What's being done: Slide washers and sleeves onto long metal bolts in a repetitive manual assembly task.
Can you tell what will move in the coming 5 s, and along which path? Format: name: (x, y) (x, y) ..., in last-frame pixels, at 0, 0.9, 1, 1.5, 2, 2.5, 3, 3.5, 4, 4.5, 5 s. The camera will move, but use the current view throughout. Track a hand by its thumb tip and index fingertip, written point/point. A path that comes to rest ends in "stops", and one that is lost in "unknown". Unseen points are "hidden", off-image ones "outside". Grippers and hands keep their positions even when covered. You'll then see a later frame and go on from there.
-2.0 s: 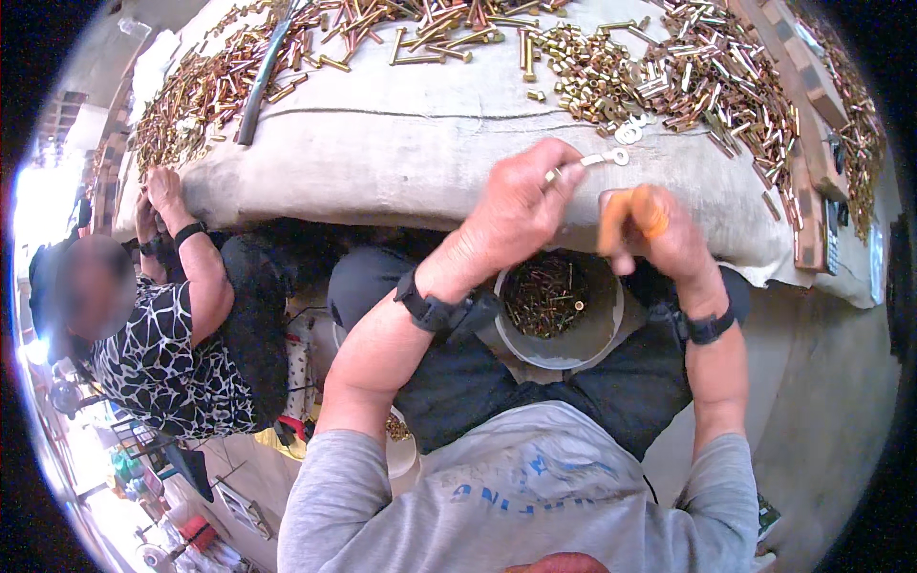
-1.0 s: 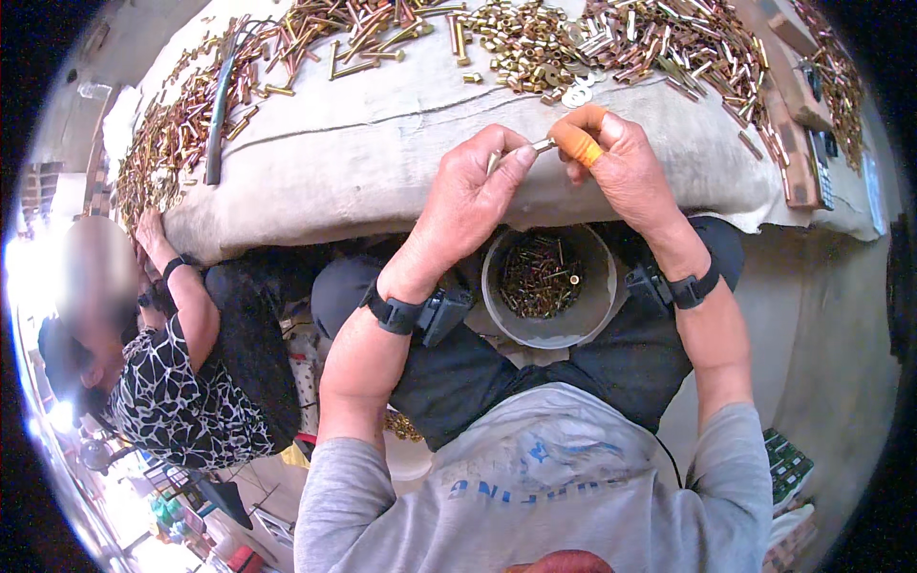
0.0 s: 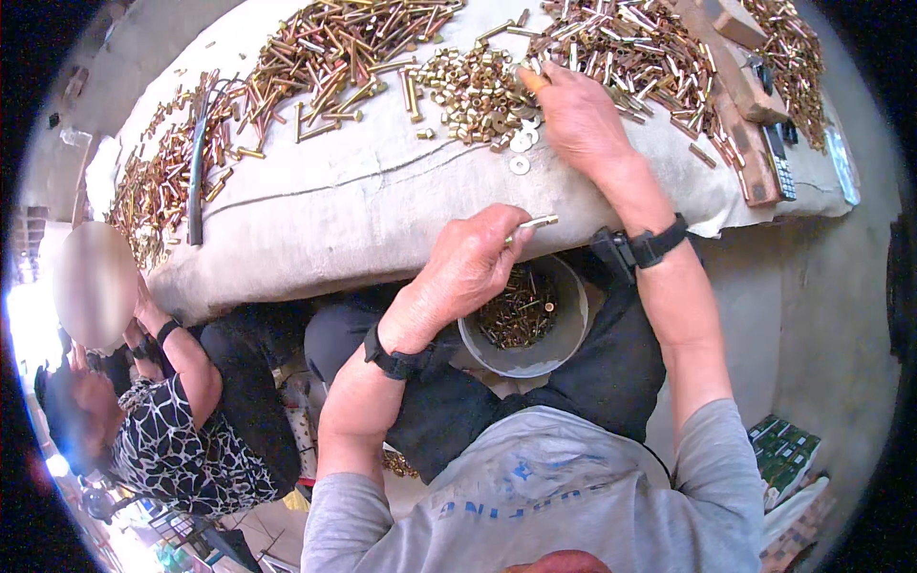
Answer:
long bolt with sleeve and nut: (536, 222) (539, 271) hidden hidden hidden hidden hidden hidden hidden hidden hidden
long brass bolt: (509, 239) (498, 221) (497, 219) (491, 209) (483, 184) (494, 183) (474, 189) (489, 183) (488, 202) (482, 191) (493, 186)
flat metal washer: (519, 165) (519, 165) (519, 165) (519, 165) (513, 173) (506, 184) (490, 180) (492, 182) hidden hidden hidden
metal sleeve: hidden (589, 153) (589, 149) (543, 148) (526, 159) (515, 155) (526, 130) (527, 157) (491, 201) (484, 189) (494, 185)
left hand: (523, 232)/(524, 222) (534, 273)/(527, 263) (535, 273)/(526, 265) (506, 221)/(507, 210) (482, 193)/(487, 188) (488, 185)/(496, 193) (476, 180)/(478, 183) (473, 183)/(480, 188) (473, 182)/(490, 188) (466, 181)/(488, 183) (490, 192)/(494, 195)
right hand: (549, 96)/(533, 73) (610, 151)/(585, 130) (606, 148)/(587, 130) (551, 159)/(552, 148) (527, 163)/(531, 147) (515, 175)/(496, 170) (540, 139)/(521, 123) (512, 177)/(490, 166) (501, 185)/(493, 178) (515, 139)/(513, 130) (524, 170)/(516, 155)

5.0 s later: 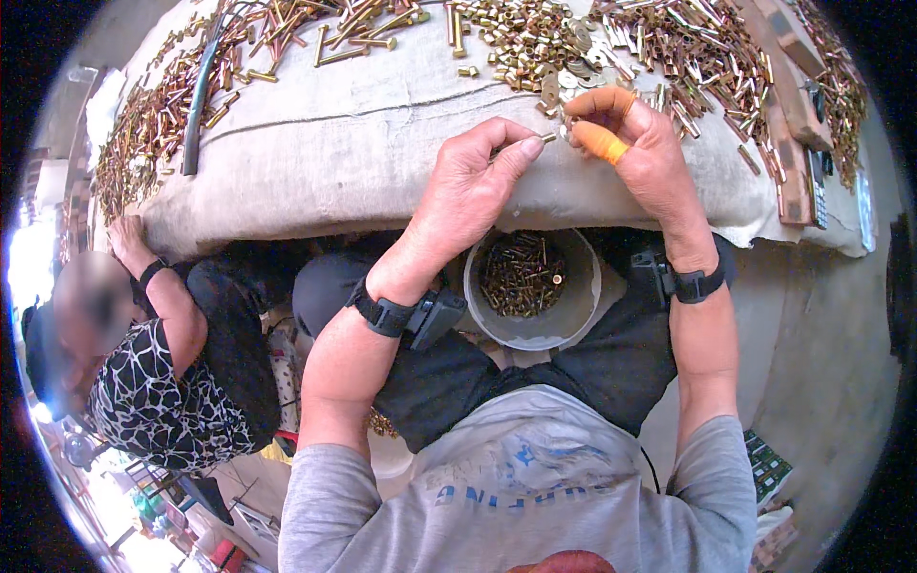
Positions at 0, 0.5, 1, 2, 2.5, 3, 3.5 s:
long brass bolt: (542, 140) (549, 150) (532, 121) (550, 150) (550, 148) (543, 159) (549, 184)
metal sleeve: (543, 140) (538, 131) (532, 121) (549, 150) hidden hidden hidden
small brass nut: (572, 122) (559, 148) (546, 116) (561, 148) hidden hidden hidden
left hand: (539, 146)/(540, 152) (545, 157)/(540, 163) (521, 134)/(515, 134) (537, 149)/(534, 155) (539, 154)/(535, 162) (536, 167)/(535, 172) (544, 195)/(535, 189)
right hand: (578, 132)/(570, 114) (564, 151)/(559, 143) (591, 166)/(550, 223) (562, 150)/(554, 166) (562, 140)/(560, 143) (555, 162)/(552, 154) (554, 168)/(567, 184)

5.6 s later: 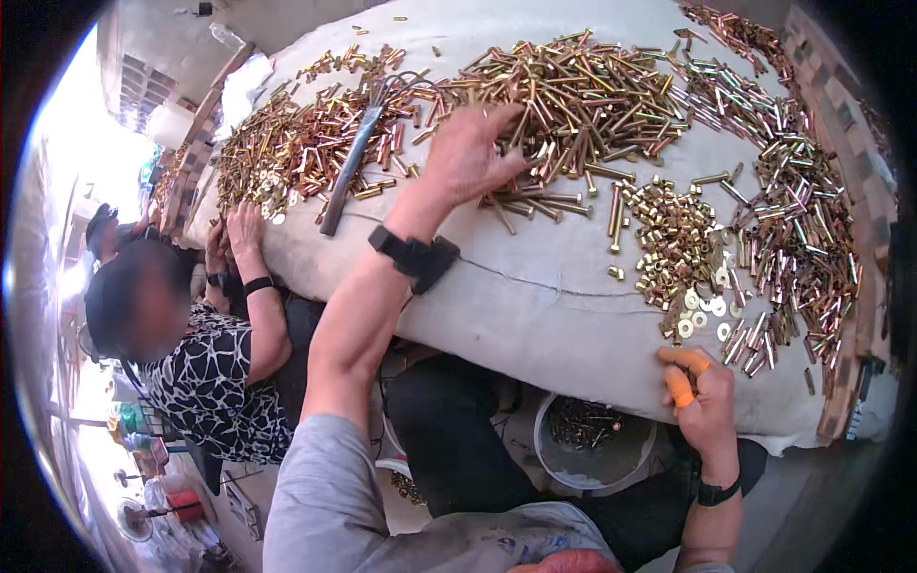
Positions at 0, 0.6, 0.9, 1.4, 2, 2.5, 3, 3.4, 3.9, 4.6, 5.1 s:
handful of long brass bolts: hidden hidden hidden hidden hidden hidden (474, 257) (479, 243) (465, 253) (598, 341) (615, 318)
long brass bolt: hidden hidden hidden hidden hidden hidden hidden hidden hidden (613, 356) (677, 324)
left hand: (513, 146)/(513, 104) (430, 117)/(423, 93) (453, 98)/(453, 92) (470, 123)/(477, 111) (498, 186)/(500, 165) (441, 234)/(451, 203) (490, 291)/(484, 260) (492, 278)/(480, 261) (451, 273)/(444, 260) (607, 345)/(608, 349) (631, 322)/(642, 332)
right hand: (671, 371)/(663, 361) (669, 368)/(663, 355) (674, 372)/(667, 359) (674, 366)/(666, 353) (673, 354)/(669, 338) (671, 352)/(667, 336) (668, 353)/(666, 336) (665, 355)/(664, 339) (663, 355)/(663, 340) (650, 344)/(642, 321) (692, 339)/(699, 322)

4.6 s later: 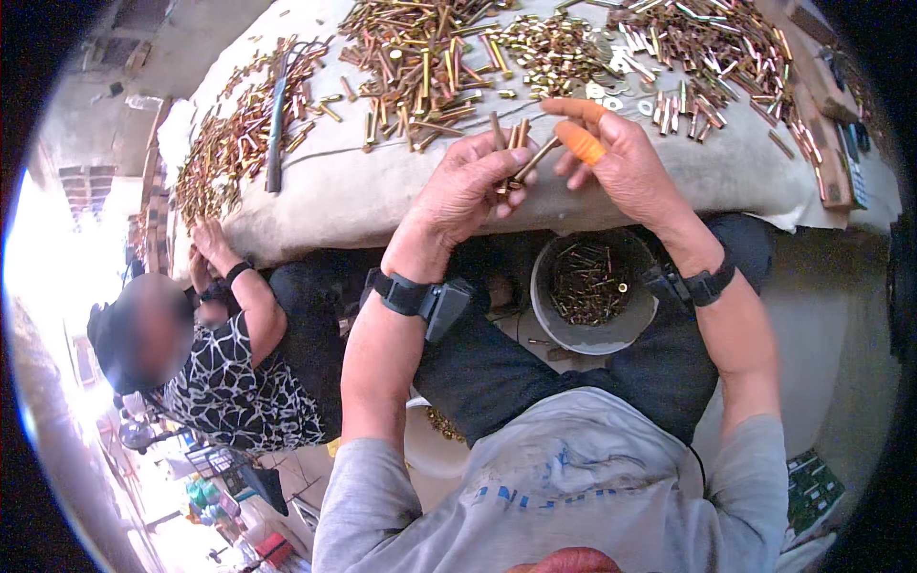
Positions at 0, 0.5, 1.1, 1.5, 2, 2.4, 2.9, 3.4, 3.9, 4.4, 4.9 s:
handful of long brass bolts: (513, 150) (523, 127) (510, 127) (522, 137) (525, 135) (548, 154) (552, 158) (551, 158) (545, 155) (560, 183) (544, 160)
long brass bolt: (536, 159) (579, 103) hidden hidden hidden (570, 144) (583, 156) (587, 161) (581, 147) (575, 189) (574, 163)
metal sleeve: hidden hidden (673, 108) (674, 105) (645, 124) (618, 129) (617, 126) (617, 129) (621, 128) (585, 187) (577, 162)
left hand: (521, 148)/(529, 157) (538, 123)/(558, 132) (525, 118)/(538, 112) (540, 139)/(545, 136) (545, 144)/(553, 148) (559, 166)/(556, 169) (576, 172)/(572, 168) (576, 175)/(572, 172) (572, 168)/(572, 161) (569, 194)/(572, 186) (570, 175)/(571, 155)
right hand: (562, 131)/(550, 120) (602, 110)/(601, 94) (660, 115)/(678, 96) (663, 103)/(673, 93) (630, 128)/(636, 114) (610, 139)/(621, 126) (604, 136)/(595, 126) (618, 134)/(590, 134) (608, 139)/(592, 121) (601, 195)/(581, 173) (587, 167)/(582, 161)

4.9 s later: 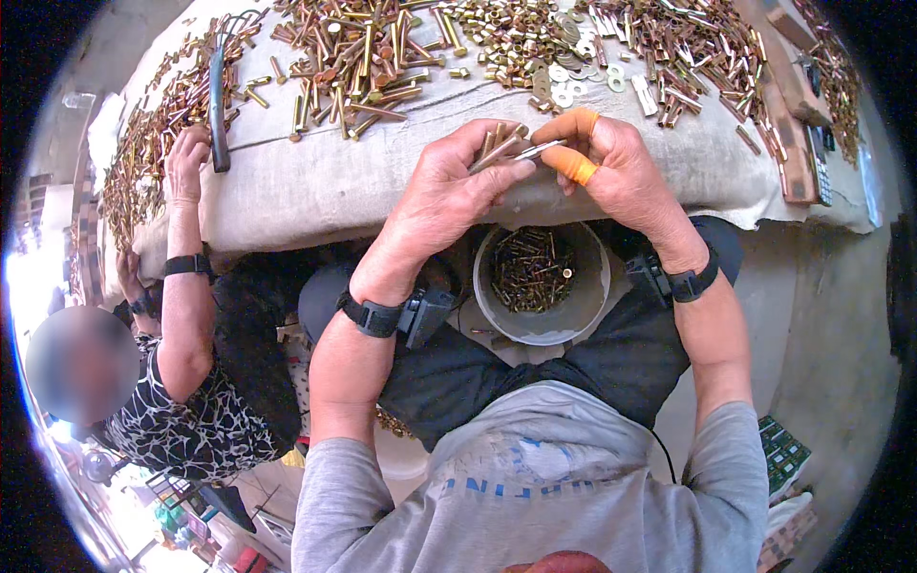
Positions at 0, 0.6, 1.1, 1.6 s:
long brass bolt: (533, 150) (533, 134) (555, 147) (553, 158)
metal sleeve: (536, 149) (536, 132) (557, 147) (554, 158)
left hand: (530, 164)/(530, 142) (527, 149)/(522, 143) (545, 160)/(536, 160) (541, 171)/(532, 169)
right hand: (547, 155)/(540, 148) (567, 118)/(578, 104) (576, 146)/(573, 130) (568, 150)/(571, 148)

